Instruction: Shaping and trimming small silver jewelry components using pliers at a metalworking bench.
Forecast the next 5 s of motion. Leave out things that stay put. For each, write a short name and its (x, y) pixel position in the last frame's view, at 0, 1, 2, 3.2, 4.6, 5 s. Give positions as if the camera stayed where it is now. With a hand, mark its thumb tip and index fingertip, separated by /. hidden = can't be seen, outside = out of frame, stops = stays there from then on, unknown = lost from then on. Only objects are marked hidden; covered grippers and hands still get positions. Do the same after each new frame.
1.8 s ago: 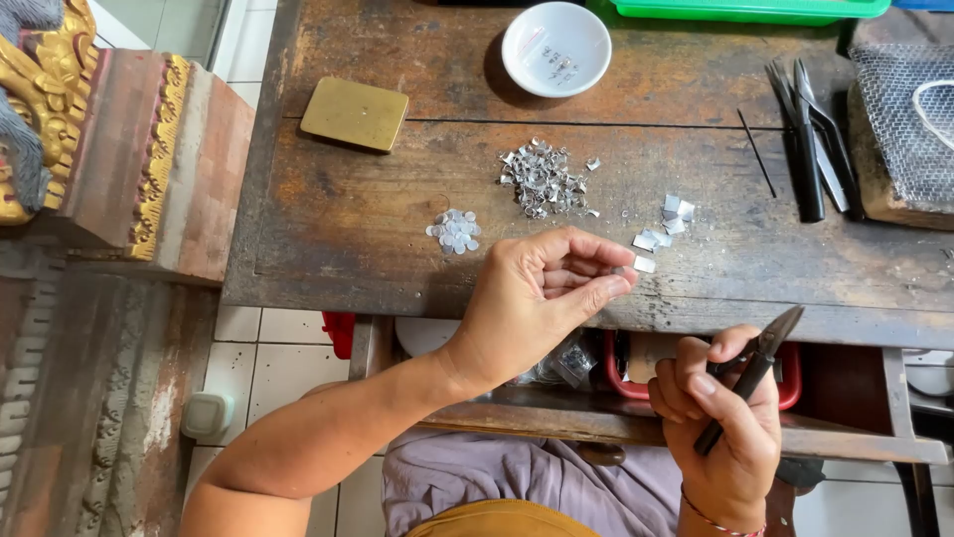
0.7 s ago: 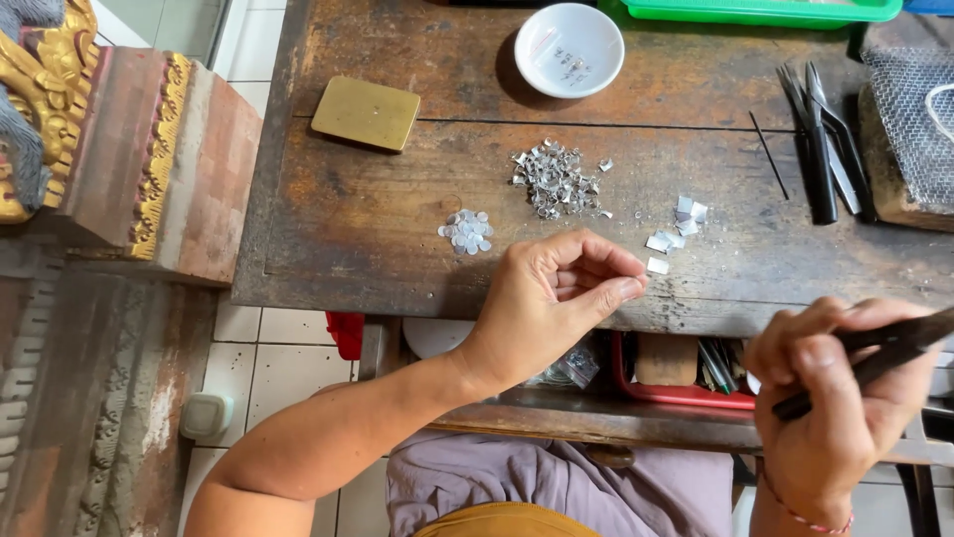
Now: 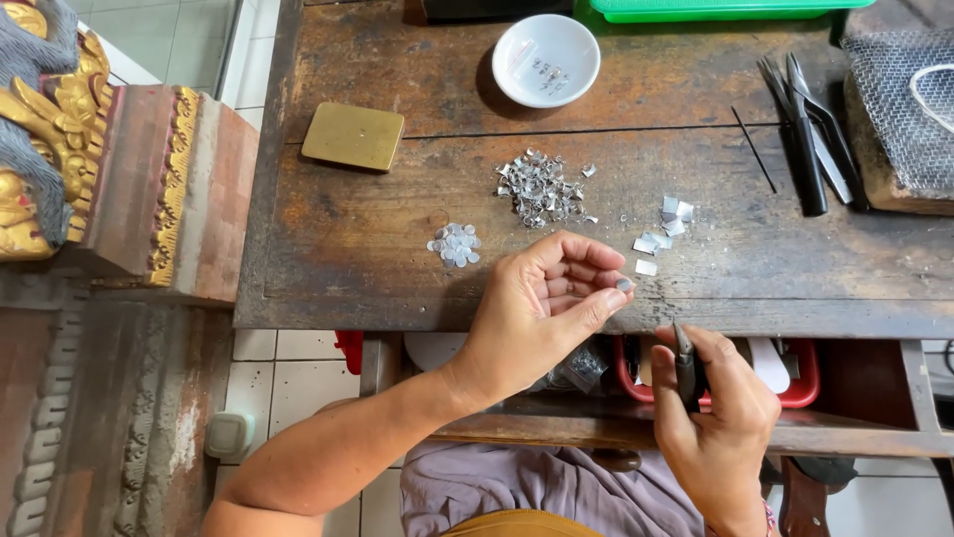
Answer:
black-handled metal snips: (687, 365) (668, 369) (667, 374) (666, 373) stops
small silver disc: (625, 285) (645, 328) (649, 334) (647, 330) stops
left hand: (628, 300)/(619, 273) (643, 340)/(623, 295) (644, 342)/(622, 298) (644, 337)/(617, 295) (639, 332)/(613, 289) (639, 331)/(616, 287)
right hand: (665, 349)/(674, 333) (659, 364)/(662, 329) (671, 387)/(660, 337) (670, 390)/(658, 334) stops

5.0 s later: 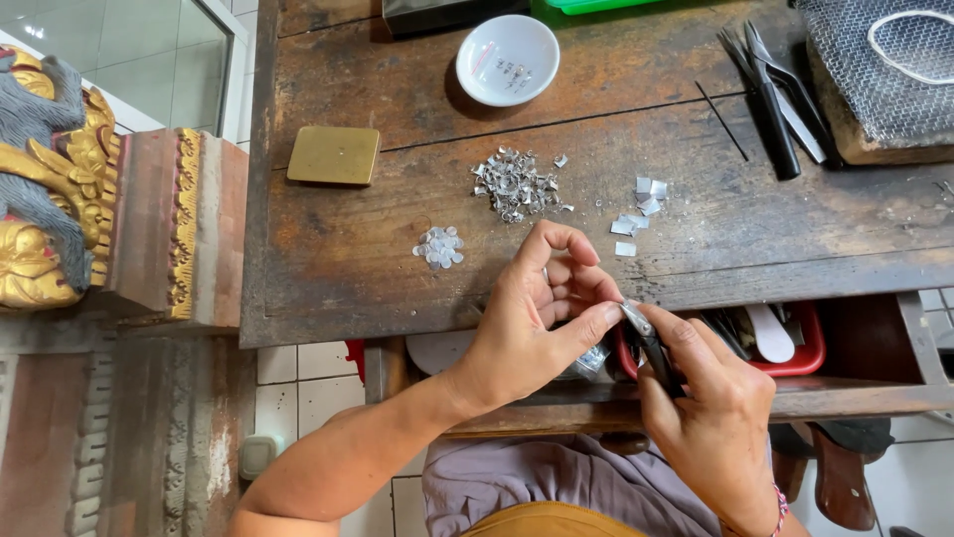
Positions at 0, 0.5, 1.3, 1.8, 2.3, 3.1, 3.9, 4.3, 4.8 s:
black-handled metal snips: (653, 345) (651, 344) (651, 342) (649, 343) (648, 341) (645, 334) (684, 336) stops
small silver disc: (622, 304) (618, 305) (618, 303) (612, 301) (613, 299) (605, 297) (601, 277) (605, 272) (601, 283)
left hand: (615, 312)/(588, 271) (613, 311)/(585, 274) (615, 310)/(585, 270) (611, 307)/(581, 270) (612, 307)/(583, 268) (603, 304)/(571, 266) (587, 277)/(563, 255) (589, 275)/(572, 257) (609, 298)/(609, 277)
right hand: (662, 363)/(640, 308) (661, 364)/(638, 307) (660, 357)/(637, 301) (660, 368)/(631, 303) (658, 366)/(633, 303) (655, 356)/(631, 295) (687, 347)/(667, 297) stops

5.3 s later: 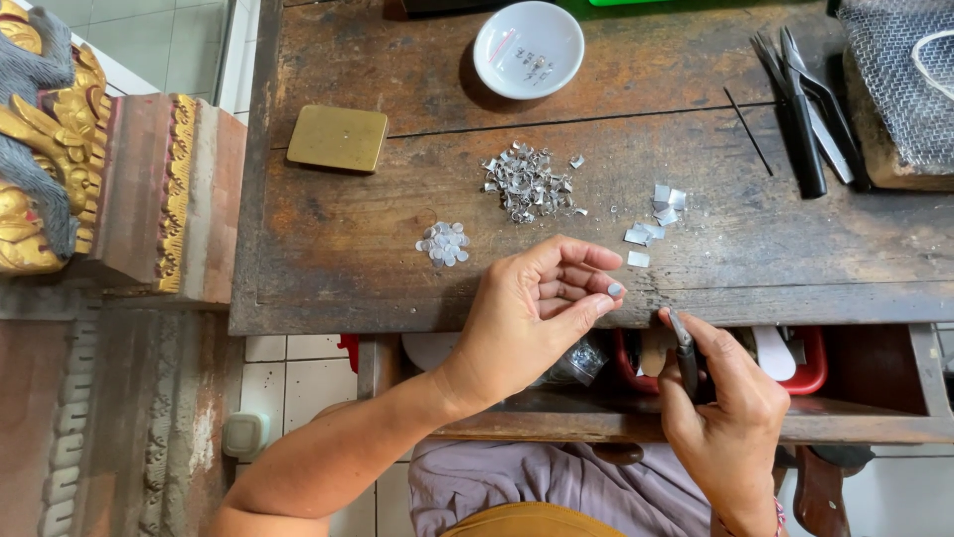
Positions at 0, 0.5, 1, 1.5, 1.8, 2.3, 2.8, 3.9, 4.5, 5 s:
black-handled metal snips: (686, 355) (684, 355) (684, 355) (684, 355) (696, 358) (663, 354) (658, 350) (657, 354) stops
small silver disc: (614, 289) (617, 289) (615, 291) (616, 290) (624, 297) (636, 309) stops
left hand: (611, 303)/(617, 268) (612, 305)/(623, 267) (615, 301)/(624, 281) (615, 303)/(615, 264) (625, 307)/(626, 292) (626, 313)/(623, 283) (625, 318)/(619, 271) (630, 321)/(617, 277) (631, 319)/(610, 284) (632, 323)/(610, 286)
right hand: (685, 361)/(678, 314) (684, 361)/(675, 315) (683, 361)/(677, 315) (683, 361)/(679, 317) (694, 367)/(691, 314) (662, 353)/(659, 307) (660, 355)/(652, 305) (663, 371)/(649, 310) (670, 372)/(652, 308) (660, 383)/(650, 314)

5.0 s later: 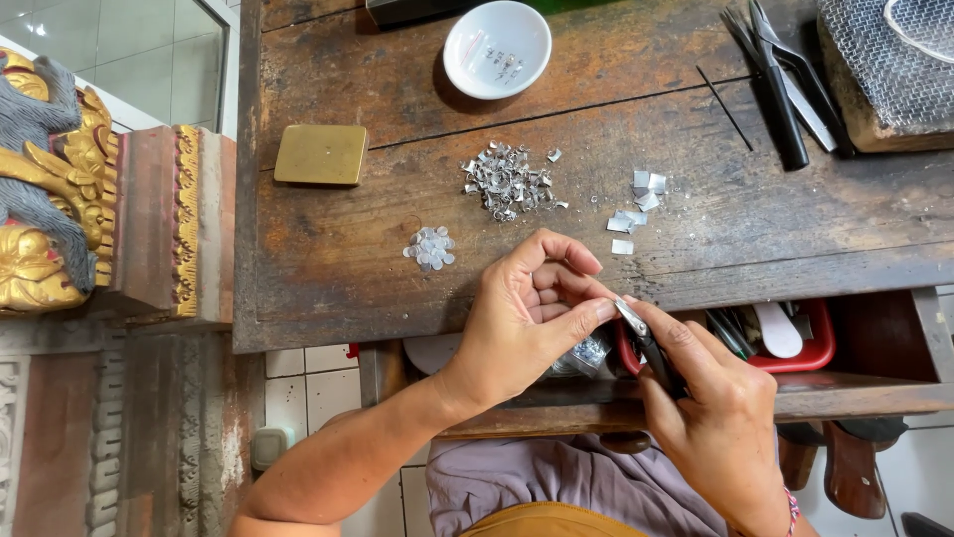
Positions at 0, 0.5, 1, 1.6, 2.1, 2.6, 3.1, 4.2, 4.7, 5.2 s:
black-handled metal snips: (648, 343) (656, 332) (662, 345) (659, 345) (655, 343) (650, 343) (651, 342) (649, 342) (666, 339) (719, 319)
small silver disc: (616, 301) (599, 279) (567, 244) (572, 252) (573, 248) (578, 254) (583, 258) (586, 264) (588, 265) (595, 272)
left hand: (614, 311)/(590, 275) (598, 287)/(607, 258) (561, 251)/(562, 237) (586, 267)/(575, 249) (583, 267)/(577, 229) (580, 271)/(586, 238) (591, 282)/(581, 241) (594, 277)/(595, 257) (589, 275)/(590, 246) (596, 283)/(590, 269)
right hand: (652, 369)/(634, 300) (663, 362)/(637, 296) (664, 355)/(635, 308) (658, 354)/(630, 305) (657, 354)/(628, 304) (654, 353)/(626, 305) (652, 351)/(627, 304) (650, 350)/(625, 304) (651, 342)/(640, 302) (675, 360)/(679, 318)

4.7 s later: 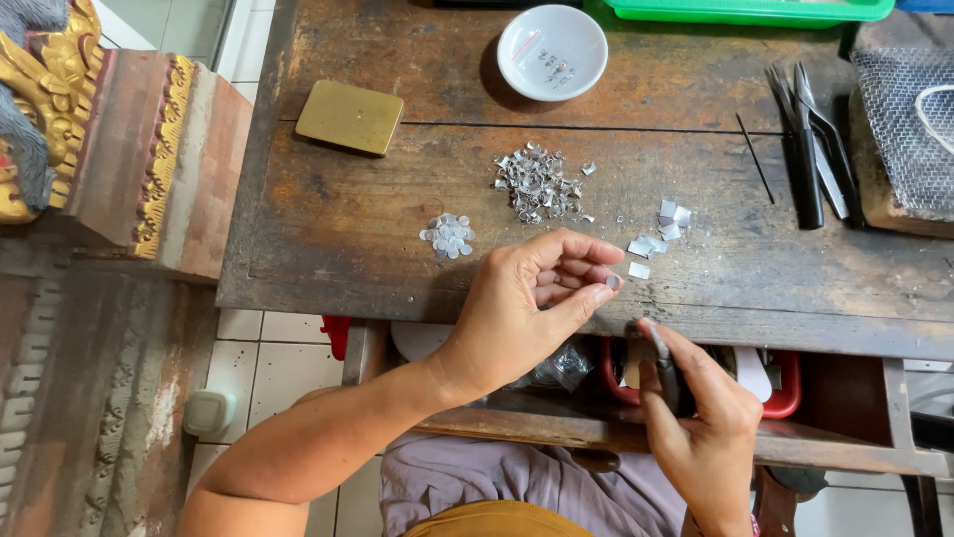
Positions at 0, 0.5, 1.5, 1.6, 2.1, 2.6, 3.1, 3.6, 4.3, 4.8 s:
black-handled metal snips: (666, 367) (725, 356) (651, 374) (651, 376) (648, 375) (646, 373) (645, 376) (644, 373) (640, 376) (641, 380)
small silver disc: (613, 282) (621, 289) (631, 331) (631, 335) (631, 334) (632, 333) (629, 334) (630, 331) (628, 332) (626, 339)
left hand: (611, 292)/(618, 264) (620, 300)/(617, 285) (630, 338)/(620, 298) (629, 343)/(620, 296) (630, 344)/(620, 292) (630, 340)/(618, 290) (628, 341)/(616, 290) (629, 335)/(614, 284) (626, 337)/(611, 286) (624, 345)/(612, 287)
right hand: (650, 367)/(647, 327) (678, 388)/(684, 348) (643, 365)/(648, 324) (645, 377)/(649, 328) (653, 387)/(646, 327) (649, 386)/(646, 323) (650, 390)/(643, 328) (643, 388)/(645, 326) (639, 402)/(639, 330) (642, 405)/(640, 334)

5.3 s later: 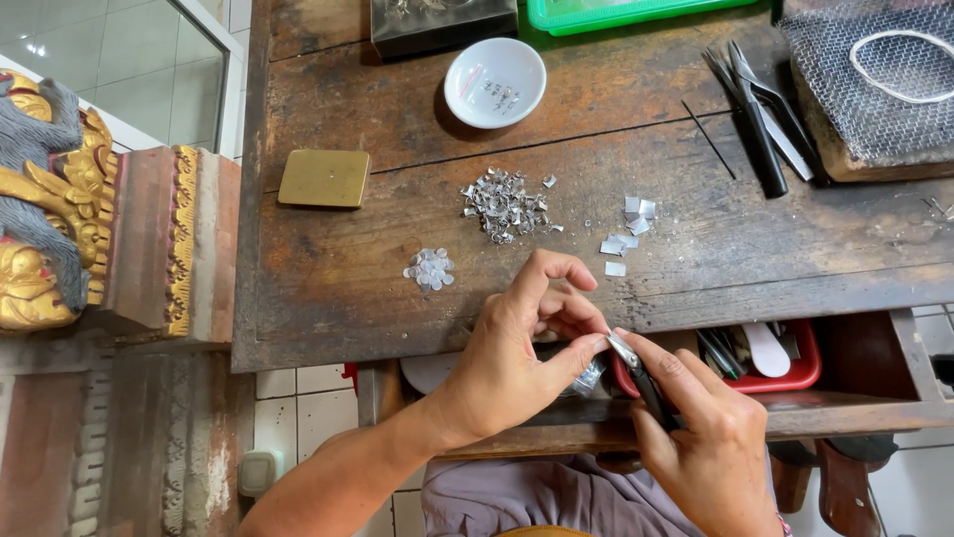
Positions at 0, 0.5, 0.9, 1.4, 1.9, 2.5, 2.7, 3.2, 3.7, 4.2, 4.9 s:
black-handled metal snips: (639, 374) (642, 372) (639, 370) (638, 364) (642, 372) (585, 379) (584, 378) (586, 375) (661, 396) (677, 366) (664, 365)
small silver disc: (608, 337) (614, 334) (610, 330) (606, 322) (589, 292) (458, 232) (477, 289) (523, 298) (569, 307) (616, 316) (623, 321)
left hand: (605, 340)/(587, 292) (608, 336)/(581, 290) (605, 334)/(574, 290) (601, 328)/(568, 287) (575, 294)/(545, 260) (447, 235)/(415, 215) (467, 291)/(446, 268) (571, 242)/(585, 241) (599, 300)/(609, 296) (615, 331)/(602, 293) (614, 320)/(611, 315)
right hand: (645, 404)/(627, 334) (651, 392)/(631, 324) (643, 392)/(626, 325) (641, 390)/(619, 324) (643, 390)/(617, 335) (602, 402)/(581, 346) (602, 403)/(586, 349) (612, 392)/(559, 339) (661, 409)/(620, 362) (670, 371)/(667, 335) (657, 365)/(654, 333)

